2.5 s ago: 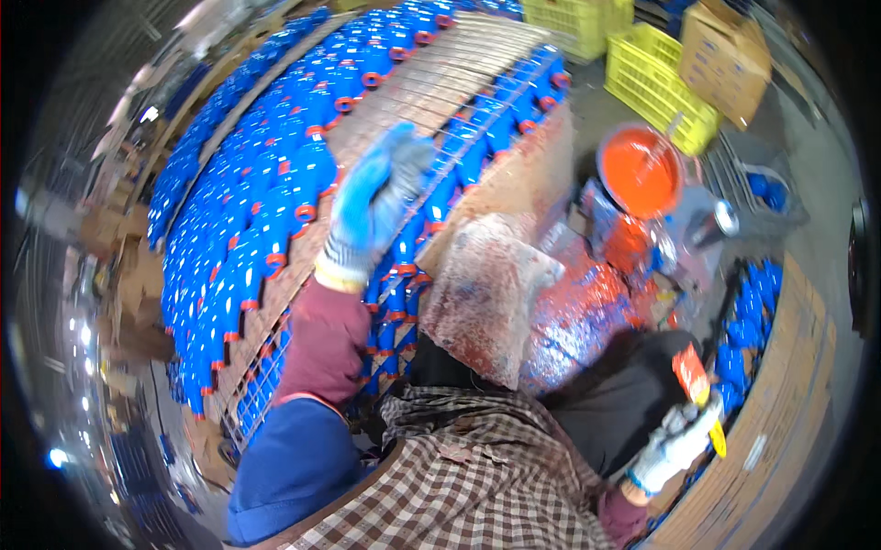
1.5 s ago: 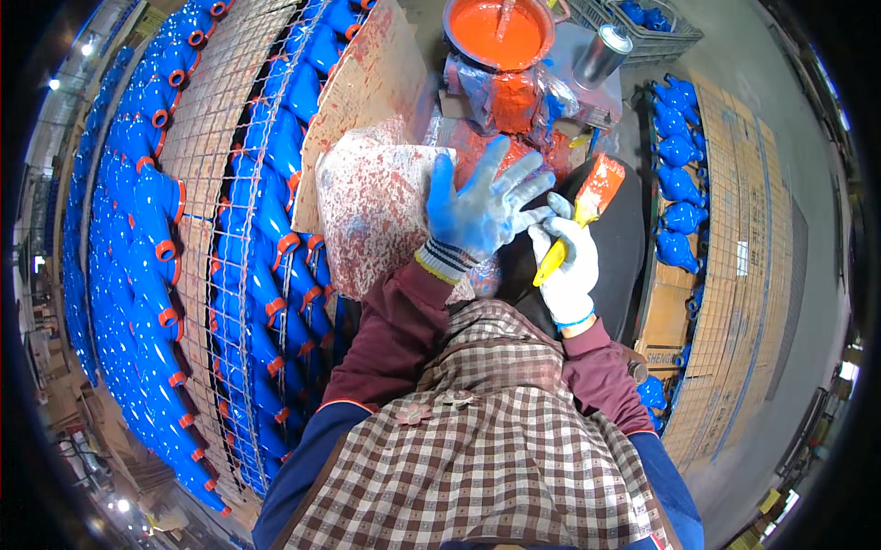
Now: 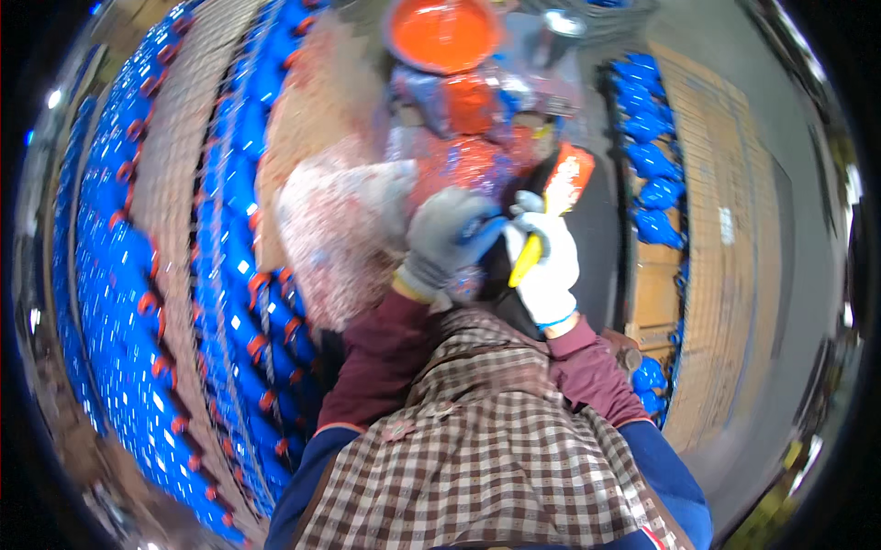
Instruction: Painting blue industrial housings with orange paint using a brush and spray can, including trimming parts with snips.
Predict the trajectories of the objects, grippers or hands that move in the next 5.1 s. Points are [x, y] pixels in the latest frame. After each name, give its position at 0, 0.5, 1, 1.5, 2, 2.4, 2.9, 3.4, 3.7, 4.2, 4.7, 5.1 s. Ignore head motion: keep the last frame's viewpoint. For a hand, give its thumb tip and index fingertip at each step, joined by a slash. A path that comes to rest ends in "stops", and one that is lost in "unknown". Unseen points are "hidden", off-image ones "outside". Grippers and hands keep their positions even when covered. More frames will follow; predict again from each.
yellow-handled paintbrush: [549, 216] [642, 211] [637, 198] [762, 253] [610, 224] [510, 63] [497, 59] [558, 107] [573, 119] [577, 240] [581, 158] [552, 91]
blue metal housing with three openings: [657, 227] [657, 227] [666, 231] [686, 232] [421, 173] [355, 141] [332, 134] [435, 198] [474, 224] [406, 194] [422, 216] [462, 223]
left hand: [491, 222]/[484, 209] [494, 233]/[472, 250] [501, 247]/[494, 233] [622, 331]/[637, 293] [409, 192]/[427, 93] [326, 153]/[373, 117] [293, 157]/[375, 108] [474, 238]/[425, 172] [497, 254]/[470, 196] [434, 214]/[418, 159] [374, 187]/[490, 182] [481, 254]/[454, 179]
right hand: [512, 232]/[522, 219] [627, 220]/[629, 210] [633, 221]/[629, 205] [728, 248]/[746, 248] [548, 282]/[591, 240] [517, 54]/[512, 56] [488, 56]/[508, 66] [529, 103]/[539, 91] [525, 112]/[542, 105] [533, 251]/[559, 233] [584, 165]/[587, 142] [529, 114]/[531, 98]

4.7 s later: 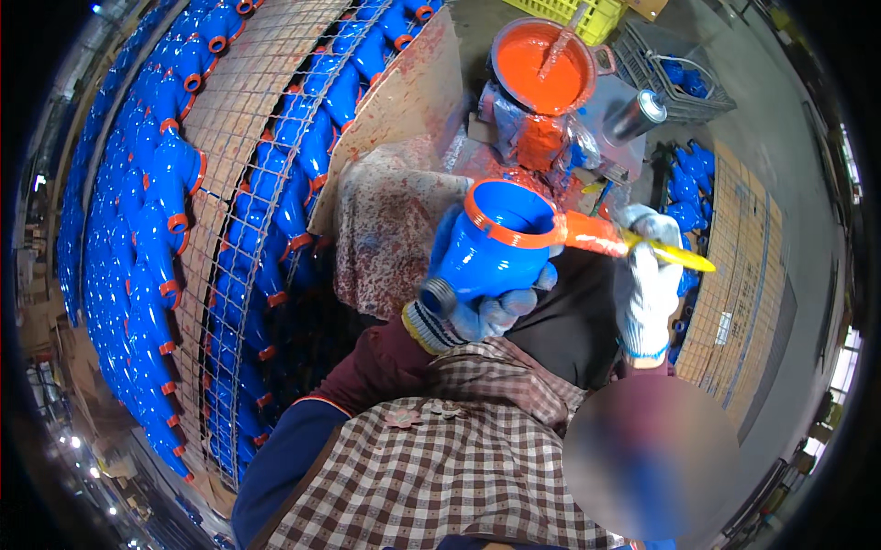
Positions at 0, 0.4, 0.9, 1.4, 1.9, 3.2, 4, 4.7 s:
yellow-handled paintbrush: [633, 245] [633, 181] [630, 219] [618, 236] [678, 210] [610, 234] [638, 275] [681, 289]
blue metal housing with three openings: [496, 247] [518, 261] [522, 264] [552, 292] [552, 286] [526, 327] [527, 264] [517, 262]
left hand: [451, 200]/[552, 234] [519, 290]/[519, 217] [522, 298]/[527, 227] [472, 259]/[539, 260] [553, 305]/[569, 242] [527, 294]/[563, 278] [523, 295]/[532, 281] [521, 285]/[512, 232]
right hand: [634, 252]/[642, 232] [608, 193]/[613, 179] [603, 219]/[613, 211] [621, 233]/[609, 224] [668, 200]/[671, 190] [634, 234]/[619, 208] [661, 267]/[660, 261] [694, 278]/[690, 274]

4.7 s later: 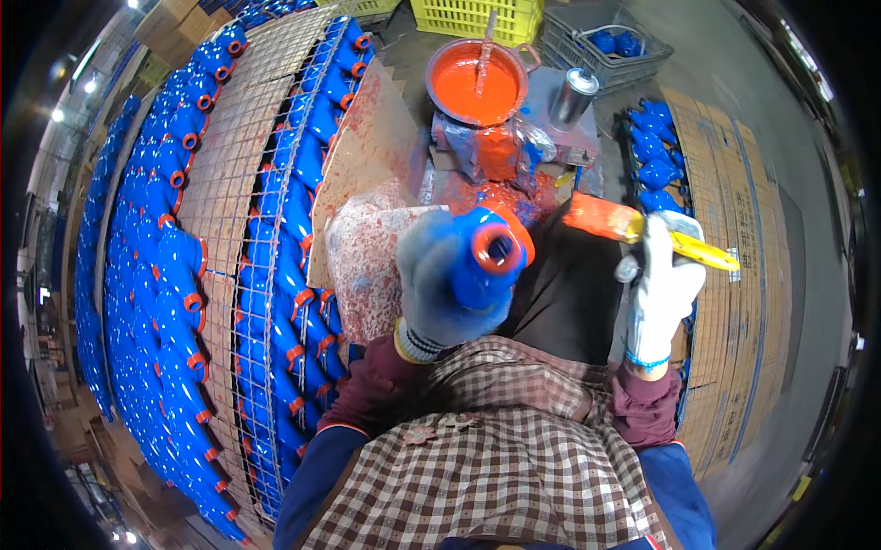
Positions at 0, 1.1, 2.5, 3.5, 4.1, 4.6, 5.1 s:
yellow-handled paintbrush: [647, 231] [646, 265] [692, 233] [596, 152] [520, 114] [587, 175] [603, 219]
blue metal housing with three openings: [485, 258] [247, 180] [191, 207] stops
blue metal housing with three openings: [671, 236] [671, 236] [674, 234] [436, 172] [415, 185] [465, 231] [518, 272]
left hand: [499, 280]/[468, 233] [258, 170]/[248, 152] [318, 312]/[317, 263] [408, 186]/[430, 139] [357, 191]/[416, 157] [489, 260]/[446, 202] [517, 291]/[505, 244]
right hand: [654, 216]/[651, 214] [656, 271]/[659, 257] [677, 238]/[678, 234] [628, 153]/[600, 138] [515, 110]/[539, 124] [580, 167]/[587, 155] [565, 206]/[579, 202]

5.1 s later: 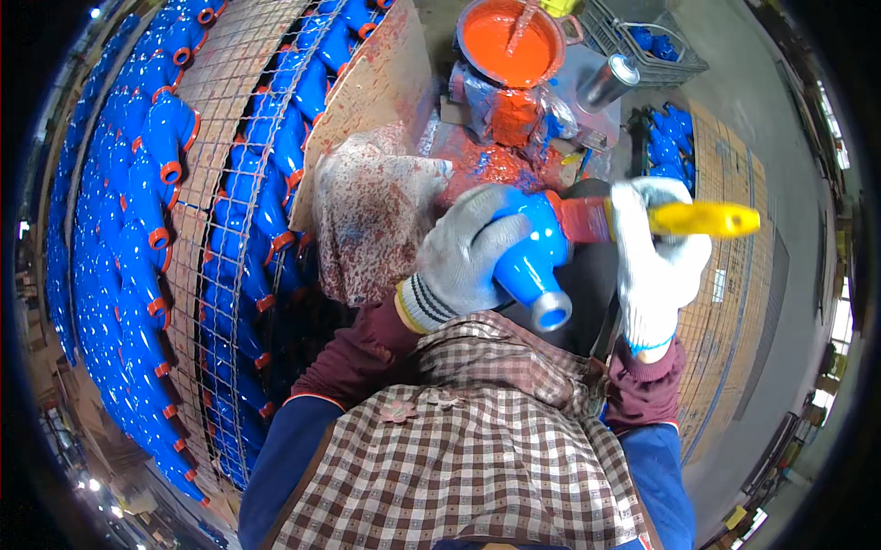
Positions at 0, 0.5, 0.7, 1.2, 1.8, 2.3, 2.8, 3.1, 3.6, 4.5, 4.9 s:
yellow-handled paintbrush: [644, 220] [623, 292] [632, 248] [625, 152] [634, 217] [591, 185] [625, 161] [615, 180] [661, 255] [666, 232] [646, 249]
blue metal housing with three openings: [530, 250] [497, 218] [493, 230] [510, 238] [506, 247] [567, 266] [551, 269] [546, 268] [535, 261] [531, 243] [530, 241]
left hand: [524, 270]/[530, 220] [459, 206]/[496, 178] [427, 182]/[541, 207] [504, 266]/[500, 196] [507, 265]/[512, 208] [474, 236]/[553, 231] [534, 283]/[557, 238] [528, 281]/[556, 241] [522, 310]/[534, 209] [518, 271]/[522, 207] [519, 269]/[532, 250]
right hand: [607, 196]/[622, 195] [590, 295]/[618, 283] [620, 257]/[641, 238] [601, 162]/[605, 148] [612, 207]/[623, 199] [607, 218]/[594, 194] [610, 175]/[608, 148] [599, 194]/[595, 175] [649, 248]/[661, 239] [685, 227]/[676, 220] [650, 231]/[647, 227]

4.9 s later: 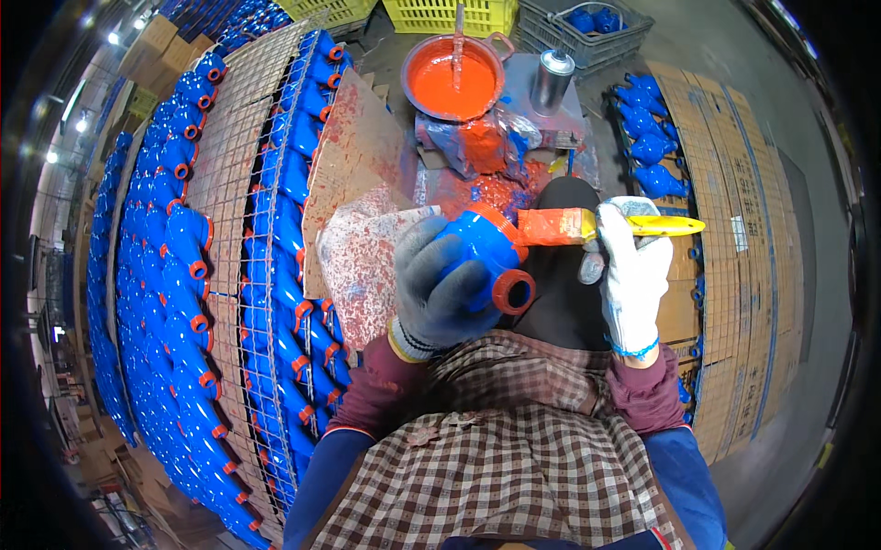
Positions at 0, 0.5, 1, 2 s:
yellow-handled paintbrush: [606, 227] [656, 191] [676, 237] [682, 299]
blue metal housing with three openings: [482, 257] [455, 223] [381, 159] hidden
left hand: [496, 284]/[482, 265] [477, 251]/[433, 198] [351, 148]/[368, 135] [190, 165]/[176, 166]
right hand: [601, 209]/[602, 206] [661, 177]/[653, 176] [668, 256]/[689, 228] [674, 301]/[680, 288]

